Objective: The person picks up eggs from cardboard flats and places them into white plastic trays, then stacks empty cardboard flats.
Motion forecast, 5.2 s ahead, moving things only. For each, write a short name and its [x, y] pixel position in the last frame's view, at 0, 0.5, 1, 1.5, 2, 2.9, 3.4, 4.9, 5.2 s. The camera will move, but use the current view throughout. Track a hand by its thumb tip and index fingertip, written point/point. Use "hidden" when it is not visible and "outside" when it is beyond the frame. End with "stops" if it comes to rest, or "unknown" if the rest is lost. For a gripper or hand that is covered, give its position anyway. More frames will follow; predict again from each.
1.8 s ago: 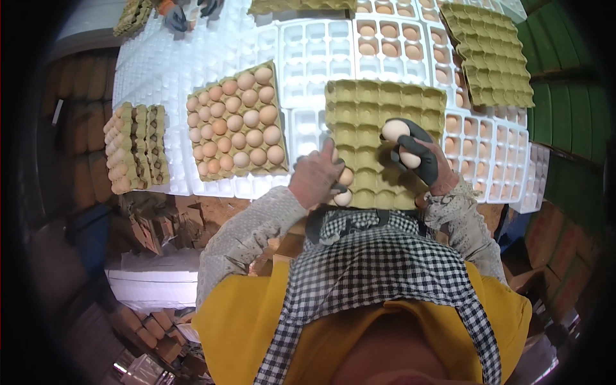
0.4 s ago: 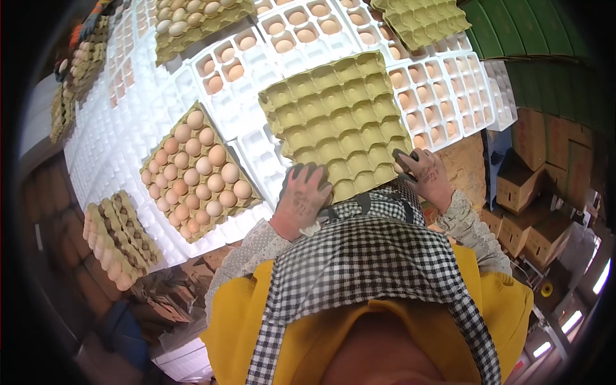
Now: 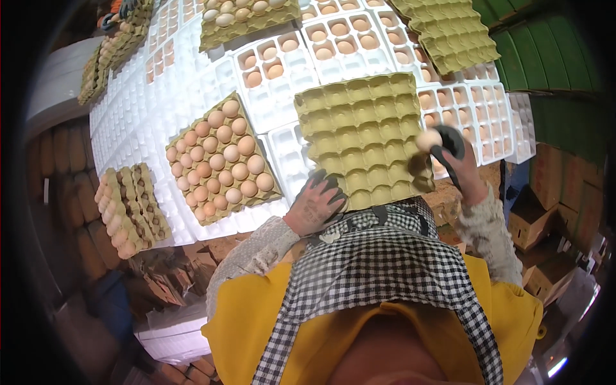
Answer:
green cardboard egg flat: [364, 140] [364, 140] [378, 120] [477, 22] [503, 43] [450, 261] [464, 271] hidden hidden
stack of empty green cardboard flats: [445, 31] [445, 31] [445, 31] [445, 31] [524, 61] [450, 264] [464, 271] hidden hidden
handful of brown eggs: [429, 141] [346, 50] hidden hidden hidden hidden hidden hidden hidden
handful of brown eggs: [323, 193] [272, 67] hidden hidden hidden hidden hidden hidden hidden
handful of brown eggs: hidden hidden hidden hidden hidden hidden hidden [238, 95] [215, 126]
handful of brown eggs: hidden hidden hidden hidden hidden hidden hidden [172, 136] [199, 123]
left hand: [335, 218]/[344, 196] [293, 61]/[282, 52] [306, 130]/[285, 113] [398, 6]/[369, 1] [382, 139]/[381, 121] [354, 171]/[369, 148] [366, 192]/[373, 168] [167, 138]/[172, 108] [207, 137]/[207, 118]
right hand: [431, 149]/[430, 129] [366, 61]/[359, 43] [433, 125]/[439, 91] [510, 68]/[512, 60] [449, 50]/[451, 51] [415, 271]/[412, 272] [440, 214]/[443, 208] [231, 93]/[228, 81] [223, 148]/[219, 131]

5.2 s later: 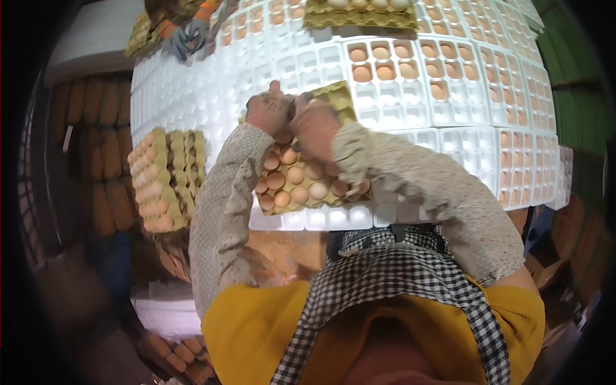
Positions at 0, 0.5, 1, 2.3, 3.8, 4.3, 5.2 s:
handful of brown eggs: [304, 114] [309, 111] [417, 85] hidden hidden hidden hidden
handful of brown eggs: [279, 106] [282, 103] [391, 120] hidden hidden hidden hidden
handful of brown eggs: hidden hidden hidden [293, 107] [472, 90] [509, 113] hidden
handful of brown eggs: hidden hidden hidden [222, 123] [444, 83] [450, 107] hidden
left hand: [286, 123]/[288, 103] [280, 111]/[281, 98] [394, 133]/[389, 112] [210, 128]/[218, 115] [450, 100]/[443, 79] [449, 120]/[453, 96] [310, 157]/[308, 135]
right hand: [310, 140]/[306, 120] [303, 137]/[306, 122] [418, 89]/[424, 85] [285, 113]/[279, 90] [468, 103]/[474, 86] [501, 109]/[510, 97] [329, 151]/[319, 127]

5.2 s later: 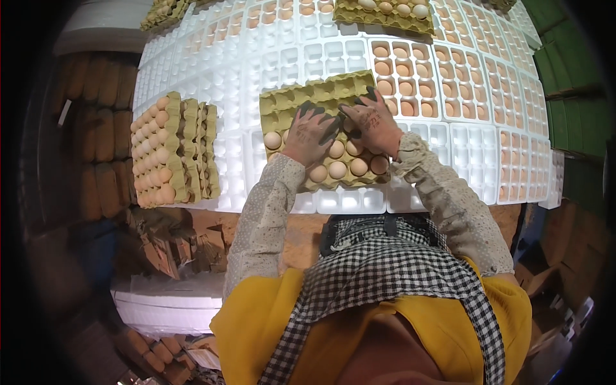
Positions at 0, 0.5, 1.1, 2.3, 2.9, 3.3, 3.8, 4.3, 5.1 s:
handful of brown eggs: [352, 121] [380, 118] [374, 123] [481, 145] [474, 138] stops
handful of brown eggs: [316, 130] [309, 132] [347, 146] [457, 152] stops
handful of brown eggs: hidden hidden hidden hidden hidden hidden hidden [377, 138] [384, 156]
handful of brown eggs: hidden hidden hidden hidden hidden hidden [302, 166] [305, 154] [328, 166]
left hand: [331, 138]/[332, 116] [305, 146]/[302, 130] [343, 157]/[345, 138] [453, 170]/[462, 155] [352, 195]/[345, 174] [301, 209]/[292, 193] [318, 188]/[313, 164] [305, 154]/[303, 133] [330, 174]/[330, 156]
right hand: [352, 133]/[345, 109] [376, 121]/[377, 103] [370, 146]/[373, 135] [484, 154]/[490, 143] [462, 122]/[465, 107] [463, 145]/[465, 132] [434, 167]/[441, 146] [370, 150]/[364, 126] [381, 172]/[384, 162]

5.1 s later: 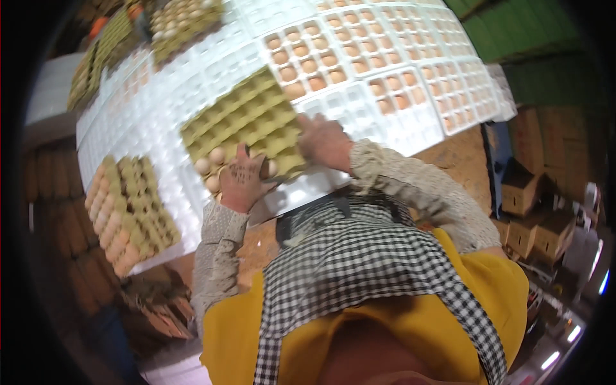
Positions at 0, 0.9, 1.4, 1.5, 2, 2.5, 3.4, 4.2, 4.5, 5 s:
handful of brown eggs: [310, 138] [430, 118] [427, 126] [427, 126] hidden hidden hidden hidden hidden hidden
handful of brown eggs: [260, 168] [389, 124] [402, 136] [403, 137] [403, 137] hidden hidden hidden hidden hidden
handful of brown eggs: hidden hidden hidden hidden [229, 175] [229, 174] [241, 171] [273, 94] [234, 53] [242, 62]
handful of brown eggs: hidden hidden hidden hidden [216, 182] [215, 182] [208, 164] [211, 200] [225, 81] [221, 82]
left hand: [265, 176]/[259, 159] [389, 137]/[386, 119] [408, 156]/[411, 142] [399, 159]/[403, 143] [280, 192]/[264, 179] [227, 188]/[209, 174] [219, 178]/[208, 153] [210, 203]/[207, 191] [227, 93]/[218, 84] [204, 80]/[198, 65]
right hand: [313, 153]/[312, 143] [433, 123]/[435, 107] [424, 112]/[428, 91] [414, 106]/[416, 84] [413, 100]/[414, 89] [236, 181]/[230, 162] [249, 197]/[246, 185] [279, 79]/[263, 89] [231, 59]/[240, 50] [255, 53]/[258, 33]

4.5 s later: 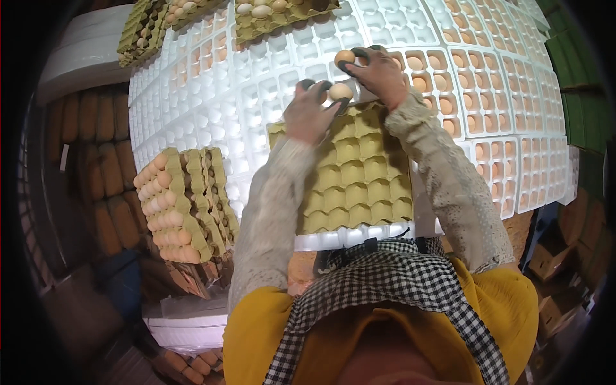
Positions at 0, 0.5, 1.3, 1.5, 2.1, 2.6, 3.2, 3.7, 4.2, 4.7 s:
green cardboard egg flat: [348, 168] [348, 168] [537, 109] [530, 117] stops
green cardboard egg flat: [167, 207] [167, 207] [167, 207] [167, 207] [167, 207] [172, 208] [173, 220] [327, 190] [336, 194] [336, 194]
handful of brown eggs: [350, 61] [362, 75] stops
handful of brown eggs: hidden hidden hidden hidden hidden hidden hidden [358, 136] [375, 130] [399, 155]
handful of brown eggs: hidden hidden hidden hidden hidden hidden hidden [305, 140] [324, 138] [316, 138]
left hand: [336, 109]/[324, 92] [306, 79]/[302, 59] [300, 204]/[305, 188] [295, 232]/[295, 216] [143, 220]/[152, 212] [149, 210]/[163, 201] [154, 239]/[159, 227] [291, 206]/[281, 201] [330, 151]/[332, 128] [319, 151]/[312, 137]
right hand: [347, 70]/[357, 58] [388, 84]/[395, 57] [548, 171]/[552, 163] [528, 147]/[537, 139] [226, 206]/[230, 194] [188, 200]/[194, 182] [207, 215]/[222, 196] [373, 202]/[391, 185] [380, 137]/[380, 121] [398, 156]/[393, 136]

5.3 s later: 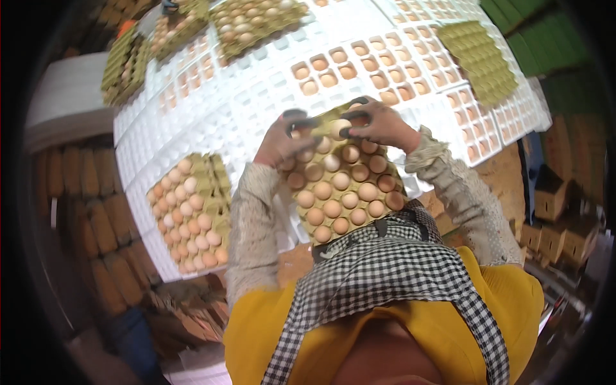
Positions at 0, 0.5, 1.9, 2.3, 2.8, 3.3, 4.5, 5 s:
handful of brown eggs: [345, 126] [447, 120] [404, 113] hidden hidden hidden hidden hidden
handful of brown eggs: [300, 135] [315, 132] [406, 139] hidden hidden hidden hidden hidden
handful of brown eggs: hidden hidden hidden hidden [320, 120] [348, 133] [439, 167] [449, 152]
handful of brown eggs: hidden hidden hidden [273, 155] [280, 164] [278, 172] [416, 165] [415, 170]
left hand: [308, 136]/[309, 120] [331, 141]/[322, 123] [345, 179]/[335, 165] [276, 155]/[258, 142] [285, 170]/[277, 154] [292, 186]/[282, 167] [421, 178]/[423, 161] [428, 186]/[425, 174]
right hand: [351, 127]/[348, 120] [446, 127]/[447, 113] [378, 103]/[379, 92] [360, 109]/[358, 93] [309, 129]/[302, 112] [339, 145]/[329, 128] [444, 182]/[437, 173] [448, 161]/[446, 143]

